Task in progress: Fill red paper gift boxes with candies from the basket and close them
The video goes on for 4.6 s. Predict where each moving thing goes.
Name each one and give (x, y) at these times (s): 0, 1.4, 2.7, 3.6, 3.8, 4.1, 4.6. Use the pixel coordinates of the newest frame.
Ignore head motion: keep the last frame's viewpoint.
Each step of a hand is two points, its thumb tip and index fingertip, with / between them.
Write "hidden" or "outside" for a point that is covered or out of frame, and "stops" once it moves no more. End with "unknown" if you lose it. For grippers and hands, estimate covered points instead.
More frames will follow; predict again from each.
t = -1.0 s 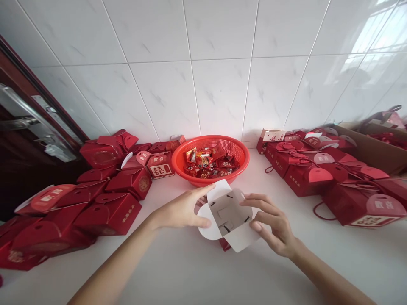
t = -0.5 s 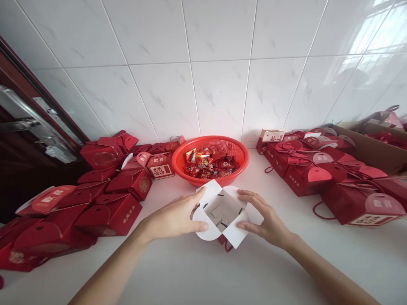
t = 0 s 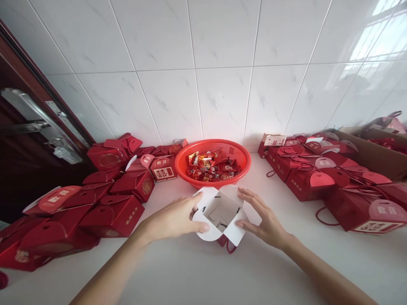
bunch of red wrapped candies: hidden hidden (213, 156) (235, 154) (240, 146) (236, 147) (241, 147)
left hand: (208, 228)/(213, 204) (211, 182)/(220, 177) (221, 160)/(215, 159) (237, 146)/(233, 151) (217, 167)/(211, 165) (212, 181)/(211, 176) (220, 171)/(219, 167)
right hand: (237, 224)/(236, 196) (252, 201)/(245, 193) (252, 203)/(248, 192) (233, 158)/(230, 155) (235, 150)/(234, 149) (230, 149)/(231, 149) (236, 146)/(236, 149)

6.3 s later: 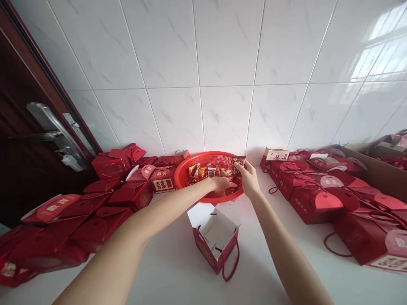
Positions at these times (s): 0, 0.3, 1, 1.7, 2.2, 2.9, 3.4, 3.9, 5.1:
bunch of red wrapped candies: (238, 164) (238, 164) (236, 165) (229, 168) (227, 168) (225, 169) (226, 170) (233, 166) (239, 164)
right hand: (234, 162)/(236, 165) (234, 162)/(236, 164) (234, 162)/(233, 163) (228, 167)/(229, 169) (225, 168)/(223, 168) (223, 170)/(223, 172) (224, 169)/(226, 172) (232, 163)/(230, 162) (239, 158)/(241, 159)

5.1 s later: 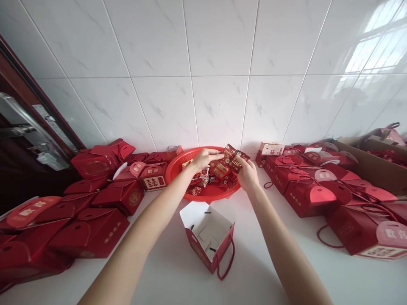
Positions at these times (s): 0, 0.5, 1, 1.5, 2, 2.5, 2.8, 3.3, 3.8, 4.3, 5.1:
left hand: (227, 156)/(225, 160) (224, 150)/(226, 158) (222, 167)/(218, 169) (224, 173)/(219, 168) (219, 148)/(217, 148) (221, 148)/(218, 150) (225, 156)/(224, 155) (214, 172)/(210, 172) (202, 180)/(200, 178) (203, 178)/(210, 171) (205, 172)/(206, 173)
right hand: (234, 154)/(236, 155) (233, 155)/(235, 156) (234, 153)/(236, 155) (234, 152)/(236, 155) (225, 158)/(226, 161) (226, 157)/(226, 158) (231, 154)/(229, 152) (231, 154)/(229, 155) stops

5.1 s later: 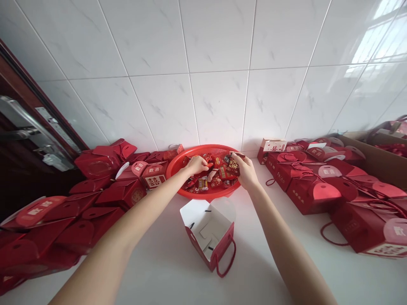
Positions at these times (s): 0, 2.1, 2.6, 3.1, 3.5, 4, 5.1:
left hand: (206, 170)/(207, 172) (191, 181)/(192, 177) (192, 182)/(197, 173) (193, 171)/(197, 169) (210, 183)/(212, 172) (214, 157)/(213, 154) (197, 185)/(202, 182)
right hand: (231, 151)/(229, 153) (232, 151)/(231, 153) (232, 150)/(231, 153) (232, 151)/(231, 153) (232, 150)/(231, 154) (232, 151)/(233, 155) (234, 151)/(237, 155)

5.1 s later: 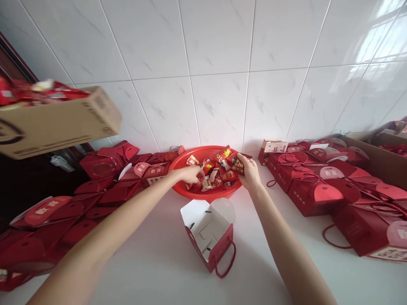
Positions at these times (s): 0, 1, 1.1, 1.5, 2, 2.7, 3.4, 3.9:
red paper gift box with cord handles: (209, 233) (212, 235) (212, 237) (214, 245) (218, 244) (219, 237) stops
bunch of red wrapped candies: (233, 161) (209, 196) (206, 206) (207, 240) (210, 240) (215, 238) (210, 240) hidden
left hand: (198, 186)/(203, 183) (197, 216)/(194, 214) (193, 226)/(197, 217) (186, 245)/(199, 218) (190, 238)/(209, 223) (190, 230)/(203, 219) (191, 230)/(213, 207) (191, 229)/(212, 210)
right hand: (235, 152)/(238, 156) (209, 185)/(215, 190) (205, 195)/(212, 202) (203, 229)/(206, 232) (211, 238)/(208, 248) (211, 228)/(200, 230) (219, 249)/(225, 240) unknown

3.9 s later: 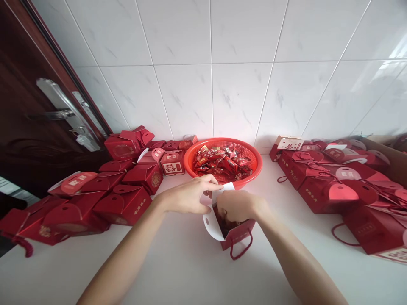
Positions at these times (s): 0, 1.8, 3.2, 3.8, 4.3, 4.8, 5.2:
red paper gift box with cord handles: (230, 224) (231, 224) (242, 223) (244, 222) (248, 218) (243, 222) (243, 222)
left hand: (207, 211)/(227, 196) (236, 224)/(230, 216) (246, 223)/(242, 210) (242, 236)/(246, 210) (240, 199)/(240, 188) (237, 203)/(241, 202) (238, 209)/(242, 198)

